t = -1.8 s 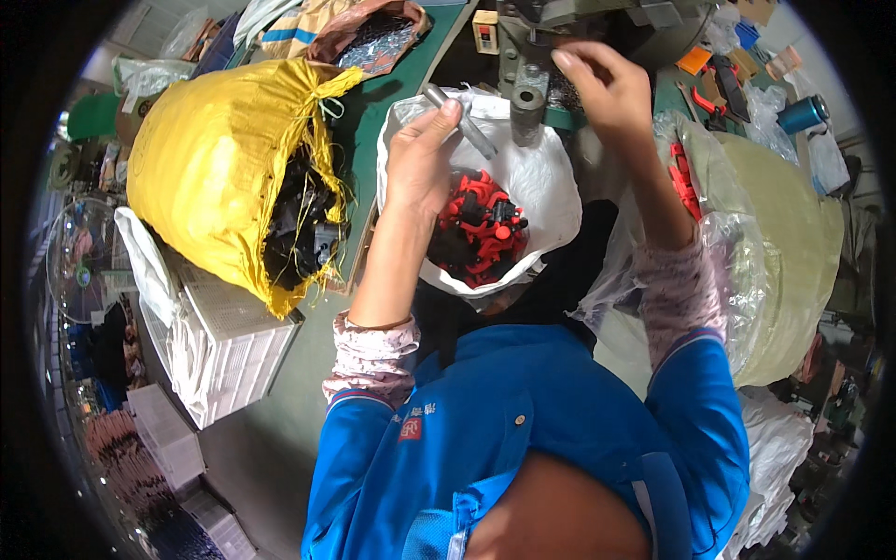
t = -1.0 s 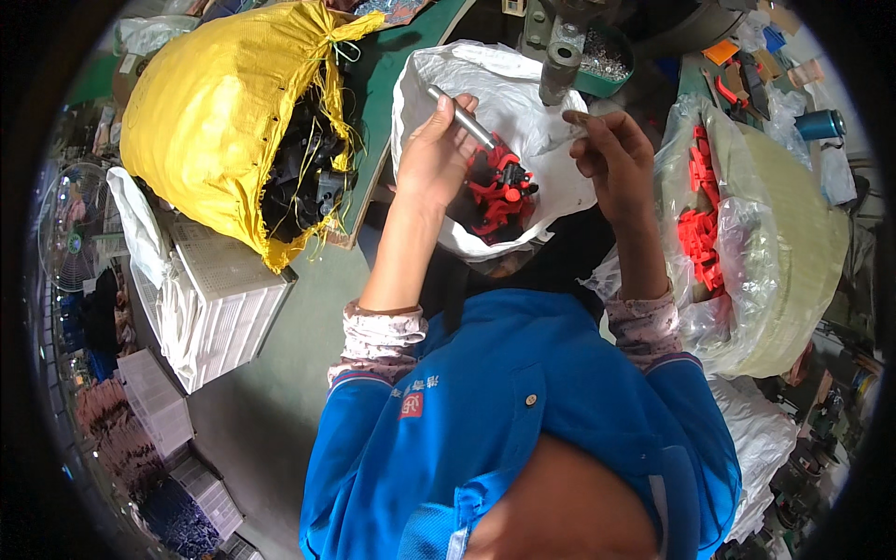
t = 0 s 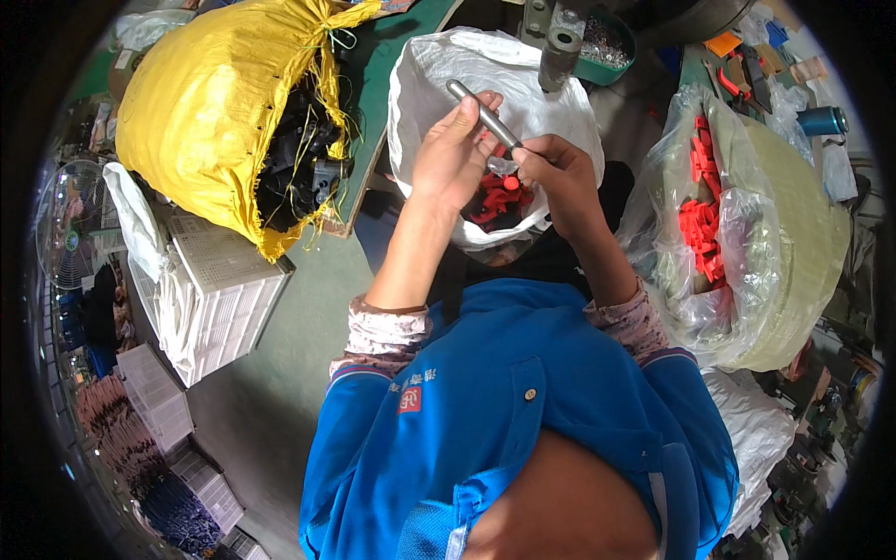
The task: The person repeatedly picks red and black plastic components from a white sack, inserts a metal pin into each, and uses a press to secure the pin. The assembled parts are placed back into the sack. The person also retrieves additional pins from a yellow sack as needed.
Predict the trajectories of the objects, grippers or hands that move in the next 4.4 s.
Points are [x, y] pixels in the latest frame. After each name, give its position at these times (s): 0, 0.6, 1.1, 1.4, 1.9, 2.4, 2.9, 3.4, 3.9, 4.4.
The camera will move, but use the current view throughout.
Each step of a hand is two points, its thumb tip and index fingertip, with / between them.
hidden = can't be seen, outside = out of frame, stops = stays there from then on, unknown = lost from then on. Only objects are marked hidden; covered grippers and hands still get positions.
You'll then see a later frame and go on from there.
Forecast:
gray cylindrical metal rod: [484, 116] [487, 112] [535, 53] [564, 21] [552, 28] outside outside [540, 1] [536, 14] [539, 1]
small thin metal tool: [515, 165] [522, 159] [566, 164] [594, 158] [589, 171] [588, 154] [587, 161] [581, 152] [590, 140] [588, 160]
left hand: [463, 99]/[485, 97] [486, 103]/[496, 99] [546, 63]/[530, 44] [564, 27]/[560, 13] [546, 40]/[543, 35] [538, 11]/outside [544, 23]/[548, 14] [538, 42]/[538, 39] [535, 25]/[534, 28] [548, 4]/[542, 6]
right hand: [519, 155]/[516, 152] [523, 157]/[519, 153] [565, 162]/[557, 155] [594, 159]/[586, 153] [584, 167]/[578, 162] [580, 150]/[575, 145] [577, 158]/[575, 152] [581, 154]/[575, 147] stops

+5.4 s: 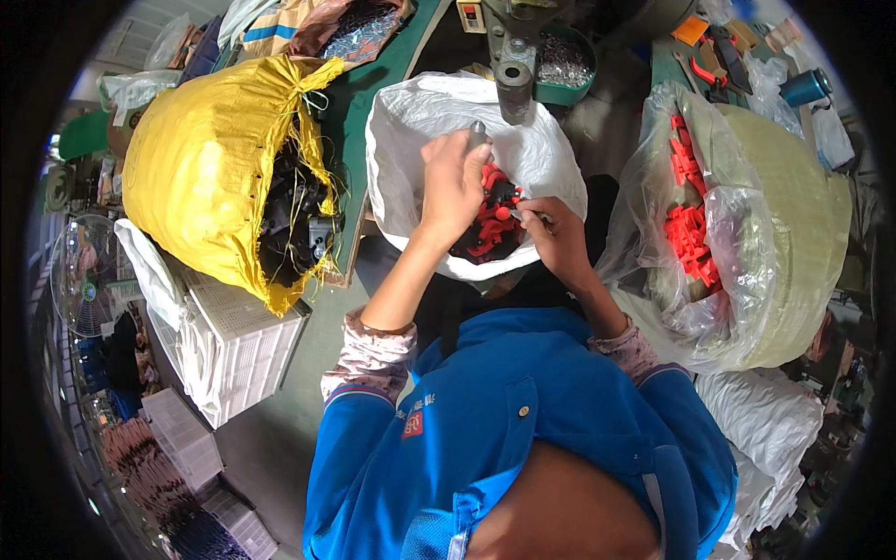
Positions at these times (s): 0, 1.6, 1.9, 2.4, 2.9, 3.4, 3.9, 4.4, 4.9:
gray cylindrical metal rod: [476, 140] [472, 36] [500, 62] [495, 76] [486, 44] [494, 57] [491, 86] [408, 66] hidden
small thin metal tool: [532, 214] [554, 216] [553, 214] [551, 221] [563, 216] [569, 222] [564, 213] stops
left hand: [483, 146]/[479, 145] [472, 64]/[473, 56] [482, 73]/[488, 67] [469, 88]/[478, 82] [480, 59]/[473, 50] [495, 66]/[490, 59] [504, 104]/[492, 104] [442, 71]/[444, 71] [476, 93]/[478, 88]
right hand: [527, 216]/[524, 210] [544, 211]/[541, 205] [546, 213]/[543, 209] [548, 223]/[546, 216] [557, 212]/[553, 205] [563, 219]/[561, 212] [558, 209]/[554, 202] stops

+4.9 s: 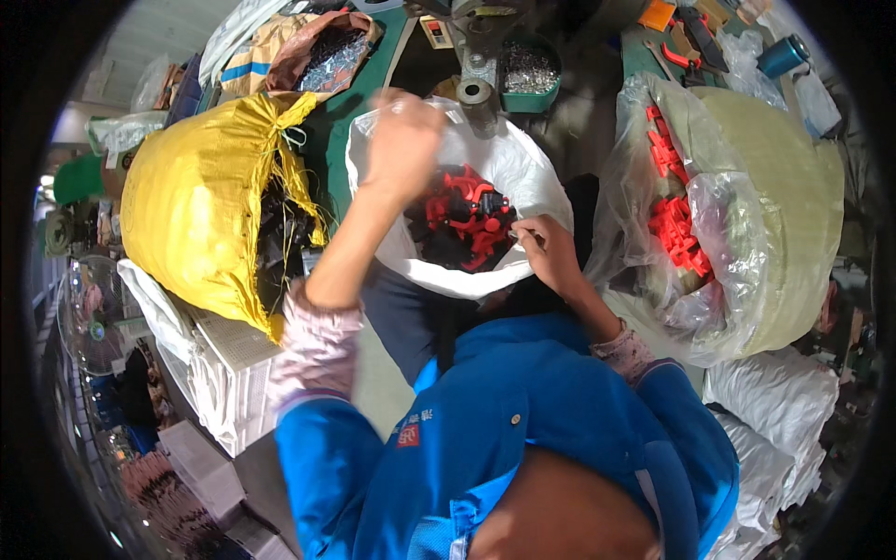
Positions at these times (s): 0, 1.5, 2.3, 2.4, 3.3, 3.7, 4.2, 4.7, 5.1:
gray cylindrical metal rod: hidden [518, 185] [595, 270] [587, 266] [529, 255] [493, 250] [357, 229] [337, 272] [402, 279]
large clear plastic sack liner: [676, 217] [676, 217] [676, 217] [676, 242] [660, 229] [668, 210] [638, 216] [639, 235] [639, 235]
small scrap of clear plastic film: hidden hidden hidden hidden hidden hidden [408, 205] [347, 257] [420, 246]
left hand: [425, 126]/[427, 121] [525, 184]/[539, 183] [599, 251]/[611, 263] [592, 248]/[605, 261] [530, 223]/[542, 236] [492, 213]/[501, 232] [332, 211]/[352, 214] [311, 258]/[338, 247] [382, 261]/[419, 256]
right hand: [523, 234]/[519, 227] [578, 212]/[574, 206] [623, 319]/[637, 281] [621, 313]/[636, 271] [610, 274]/[618, 270] [662, 239]/[665, 232] [613, 278]/[605, 254] [456, 265]/[443, 237] [437, 242]/[427, 228]

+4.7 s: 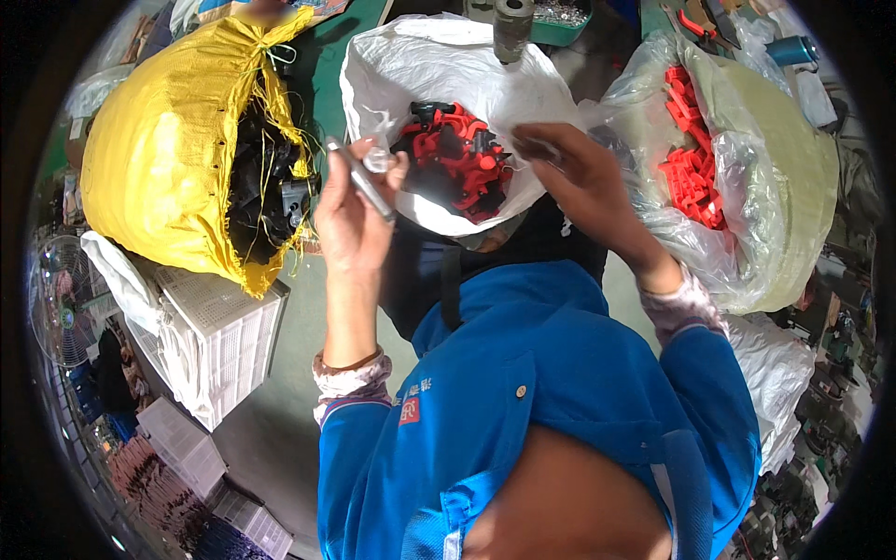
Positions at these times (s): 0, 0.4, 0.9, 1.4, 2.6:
gray cylindrical metal rod: [360, 179] [471, 179] [576, 133] [666, 128] [221, 242]
large clear plastic sack liner: [679, 161] [679, 161] [679, 161] [733, 168] [708, 201]
small scrap of clear plastic film: [375, 158] [497, 136] [680, 149] hidden [592, 59]
left hand: [322, 160]/[364, 144] [447, 151]/[491, 150] [590, 111]/[592, 120] [663, 96]/[679, 115] [185, 257]/[193, 222]
right hand: [534, 169]/[519, 132] [516, 135]/[509, 113] [693, 165]/[698, 156] [701, 114]/[700, 108] [608, 98]/[611, 92]

